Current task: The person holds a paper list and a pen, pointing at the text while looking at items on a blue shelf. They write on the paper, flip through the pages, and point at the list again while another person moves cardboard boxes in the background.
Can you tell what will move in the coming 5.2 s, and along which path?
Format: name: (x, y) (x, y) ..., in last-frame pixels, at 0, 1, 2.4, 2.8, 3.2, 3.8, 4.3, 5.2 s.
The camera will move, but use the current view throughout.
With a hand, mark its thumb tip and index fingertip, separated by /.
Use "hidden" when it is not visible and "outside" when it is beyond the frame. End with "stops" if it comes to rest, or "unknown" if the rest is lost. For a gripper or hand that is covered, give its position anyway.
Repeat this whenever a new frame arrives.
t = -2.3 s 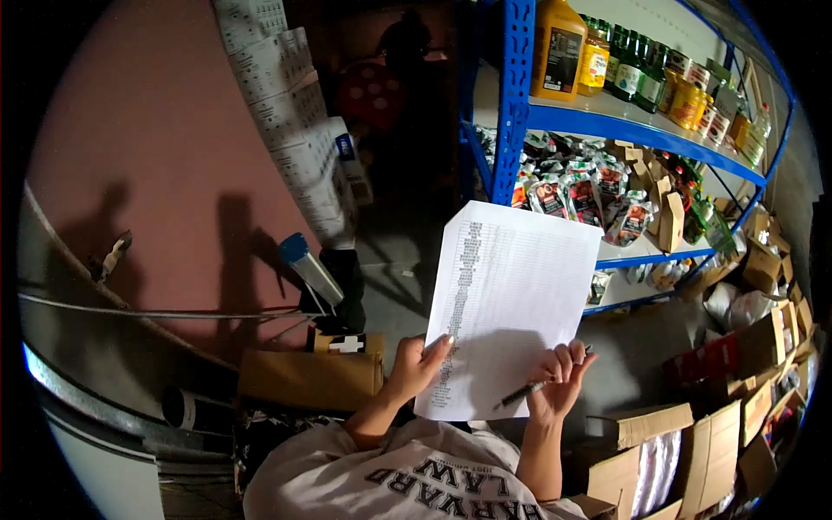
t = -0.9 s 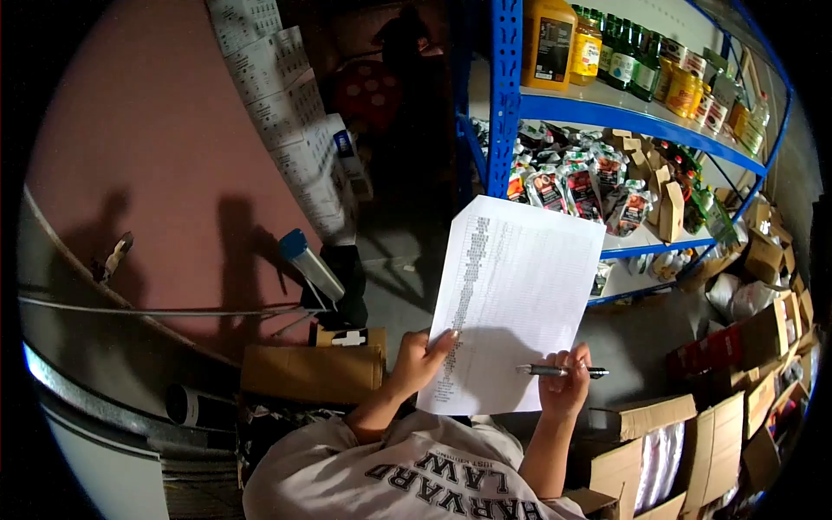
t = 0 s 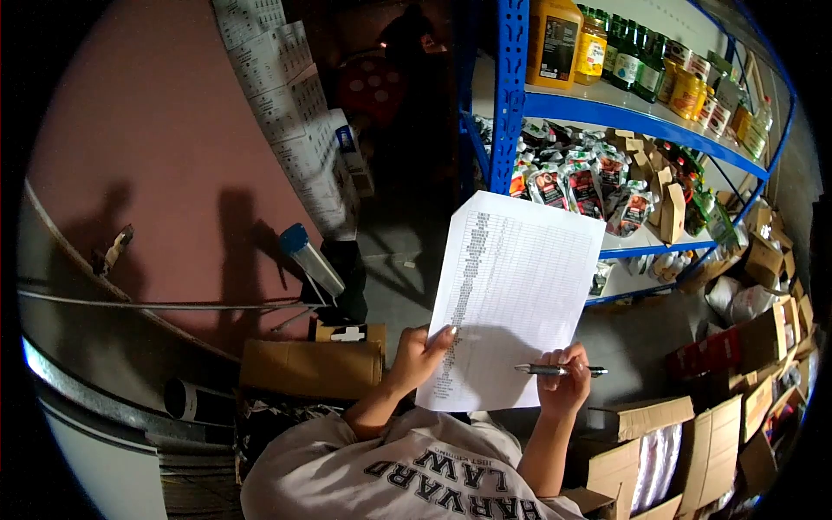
white printed paper list: (511, 302) (512, 301) (535, 314) (548, 319) (563, 327) (568, 340) (564, 327) (453, 269)
black pen: (560, 369) (558, 368) (540, 345) (564, 349) (575, 359) (618, 367) (624, 399) (562, 330)
left hand: (452, 334)/(449, 338) (452, 333)/(446, 342) (460, 356)/(464, 349) (475, 363)/(479, 354) (491, 366)/(495, 360) (498, 371)/(499, 365) (497, 363)/(494, 362) (395, 311)/(401, 320)
right hand: (581, 360)/(567, 364) (567, 365)/(560, 363) (532, 379)/(561, 379) (563, 383)/(587, 383) (582, 390)/(596, 386) (627, 396)/(633, 391) (673, 399)/(646, 384) (619, 301)/(593, 330)

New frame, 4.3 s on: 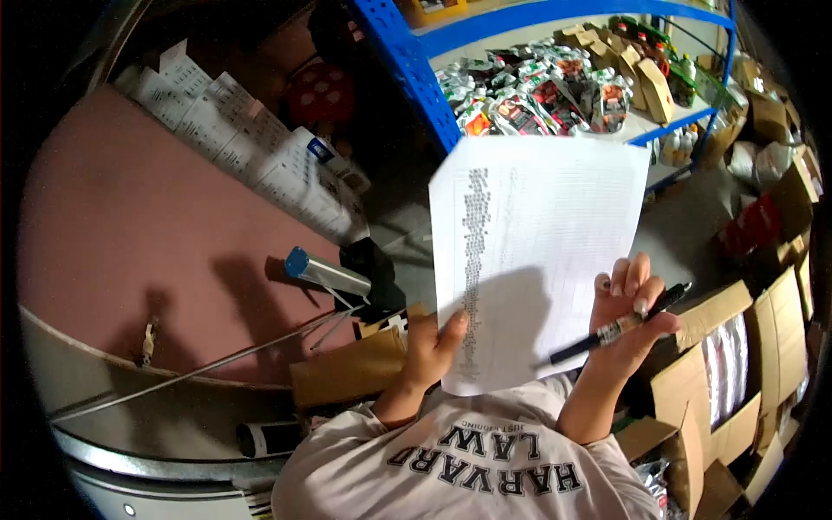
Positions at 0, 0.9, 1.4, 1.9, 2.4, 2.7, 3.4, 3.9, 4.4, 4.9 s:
white printed paper list: (533, 256) (407, 236) (430, 198) (518, 137) (519, 139) (527, 136) (655, 131) (580, 35) (545, 4) (513, 1)
black pen: (611, 330) (527, 261) (558, 162) (621, 124) (637, 130) (649, 125) (741, 153) (655, 22) outside outside
left hand: (464, 319)/(467, 318) (368, 297)/(380, 303) (384, 269)/(394, 277) (461, 202)/(469, 225) (451, 222)/(458, 249) (448, 225)/(458, 251) (584, 184)/(570, 210) (536, 43)/(541, 43) (540, 19)/(547, 23) (521, 10)/(516, 14)
right hand: (681, 317)/(638, 303) (578, 206)/(561, 250) (543, 158)/(531, 161) (590, 111)/(595, 128) (606, 111)/(603, 128) (618, 102)/(622, 131) (721, 132)/(715, 147) (635, 18)/(644, 32) outside outside

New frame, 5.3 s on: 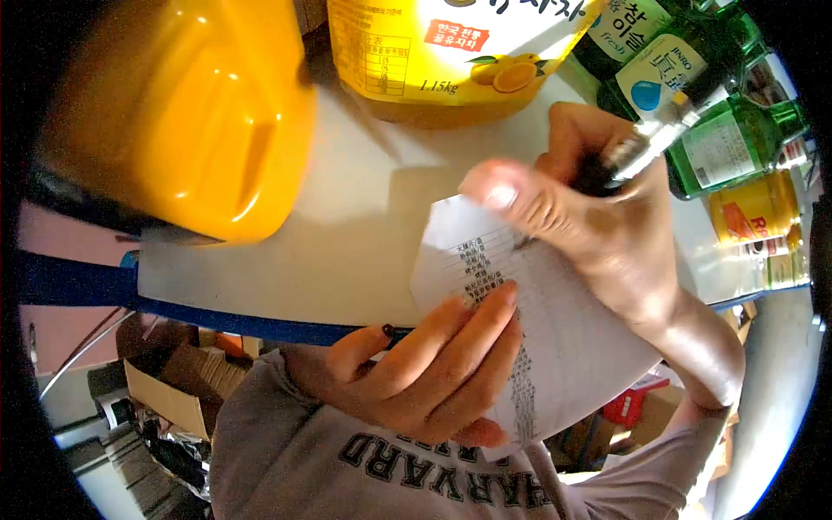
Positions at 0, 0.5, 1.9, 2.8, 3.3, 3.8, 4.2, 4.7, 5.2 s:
white printed paper list: (539, 312) (552, 296) (558, 282) (561, 272) (559, 285) (609, 313) (589, 330) (513, 475) outside
black pen: (643, 146) (658, 161) (686, 171) (684, 161) (700, 234) (669, 426) (618, 422) outside outside
left hand: (507, 434)/(496, 332) (517, 432)/(516, 331) (527, 412)/(503, 343) (536, 407)/(512, 348) (498, 377)/(514, 358) (505, 377)/(515, 361) (501, 376)/(521, 368) (401, 489)/(415, 497) outside
right hand: (486, 184)/(573, 207) (565, 167)/(627, 192) (615, 165)/(660, 187) (656, 139)/(648, 132) (706, 234)/(663, 201) (723, 392)/(723, 369) (628, 375)/(615, 364) (574, 501)/(571, 484) outside

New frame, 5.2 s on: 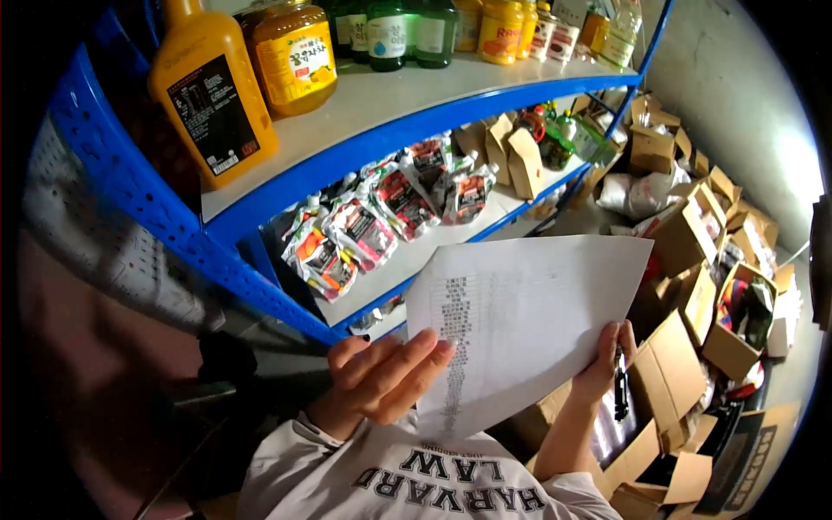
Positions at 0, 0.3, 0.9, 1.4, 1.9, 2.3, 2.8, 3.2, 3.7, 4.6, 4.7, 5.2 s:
white printed paper list: (520, 322) (548, 399) (354, 489) (271, 506) (282, 495) (279, 498) (269, 498) (267, 499) (272, 499) (267, 477) (267, 479) (228, 486)
black pen: (620, 383) (625, 436) (491, 503) outside outside outside outside outside outside (376, 510) (376, 514) outside
left hand: (430, 355)/(445, 350) (459, 433)/(487, 438) outside outside outside outside outside outside outside (248, 508)/(259, 502) (248, 506)/(257, 500) (212, 513)/(218, 503)
right hand: (615, 322)/(604, 343) (624, 385)/(608, 394) (471, 455)/(467, 467) (372, 495)/(372, 487) (396, 476)/(395, 480) (391, 480)/(393, 481) (382, 478)/(382, 475) (377, 480)/(379, 475) (382, 476)/(388, 477) (329, 467)/(336, 467) (327, 472)/(333, 467) (277, 493)/(305, 495)

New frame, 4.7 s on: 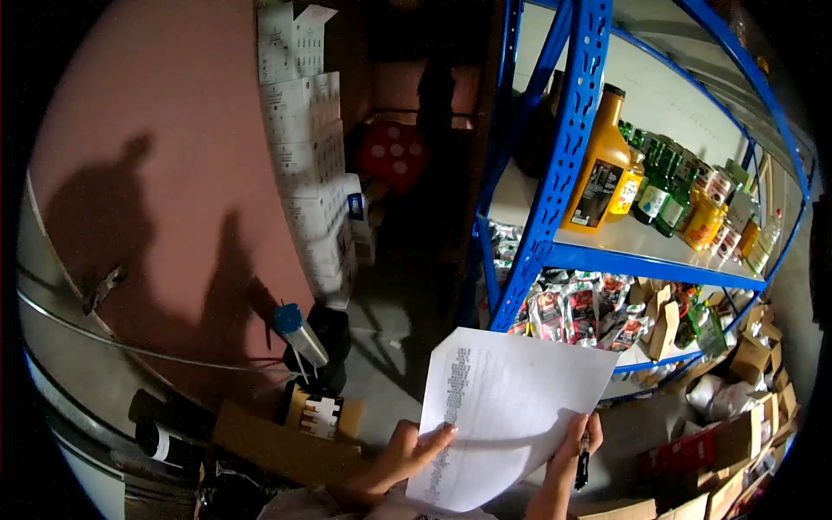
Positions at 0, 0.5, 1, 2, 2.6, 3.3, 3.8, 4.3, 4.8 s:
white printed paper list: (507, 413) (465, 404) (473, 401) (508, 404) (500, 408) (508, 421) (503, 415) (487, 408) (491, 401)
black pen: (584, 459) (557, 463) (565, 463) (586, 469) (580, 477) (579, 488) (577, 478) (571, 470) (579, 475)
left hand: (449, 433)/(448, 435) (402, 421)/(406, 417) (400, 417)/(394, 440) (430, 417)/(420, 443) (415, 423)/(408, 450) (434, 430)/(419, 450) (437, 423)/(434, 435) (412, 409)/(405, 435) (410, 417)/(400, 445)
right hand: (583, 411)/(574, 417) (540, 416)/(540, 433) (555, 414)/(548, 419) (582, 421)/(571, 429) (575, 430)/(565, 432) (577, 439)/(567, 441) (574, 434)/(580, 433) (567, 419)/(558, 421) (575, 426)/(563, 426)

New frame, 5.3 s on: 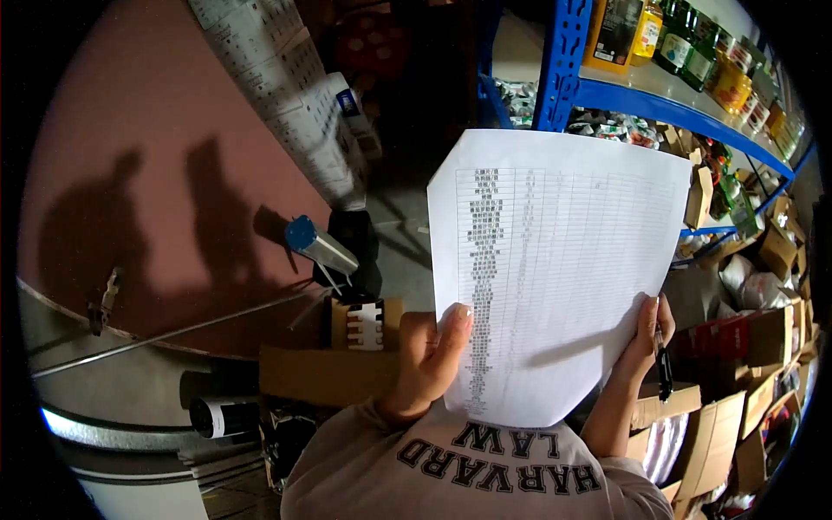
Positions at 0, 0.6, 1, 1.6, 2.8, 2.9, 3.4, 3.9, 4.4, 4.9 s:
white printed paper list: (551, 270) (551, 266) (552, 268) (555, 279) (571, 295) (572, 297) (572, 299) (576, 298) (572, 295) (565, 292)
black pen: (663, 361) (661, 351) (661, 353) (663, 360) (666, 378) (666, 380) (668, 382) (670, 382) (667, 377) (662, 371)
left hand: (458, 312)/(455, 343) (455, 302)/(455, 325) (458, 302)/(454, 331) (460, 318)/(456, 346) (477, 330)/(468, 359) (479, 332)/(469, 361) (476, 335)/(467, 364) (481, 330)/(471, 360) (477, 324)/(466, 356) (477, 319)/(466, 351)
right hand: (654, 292)/(640, 315) (649, 286)/(635, 305) (649, 288)/(637, 308) (653, 296)/(639, 319) (660, 317)/(645, 334) (660, 319)/(645, 334) (664, 317)/(651, 343) (666, 319)/(651, 336) (662, 314)/(649, 335) (655, 304)/(644, 334)

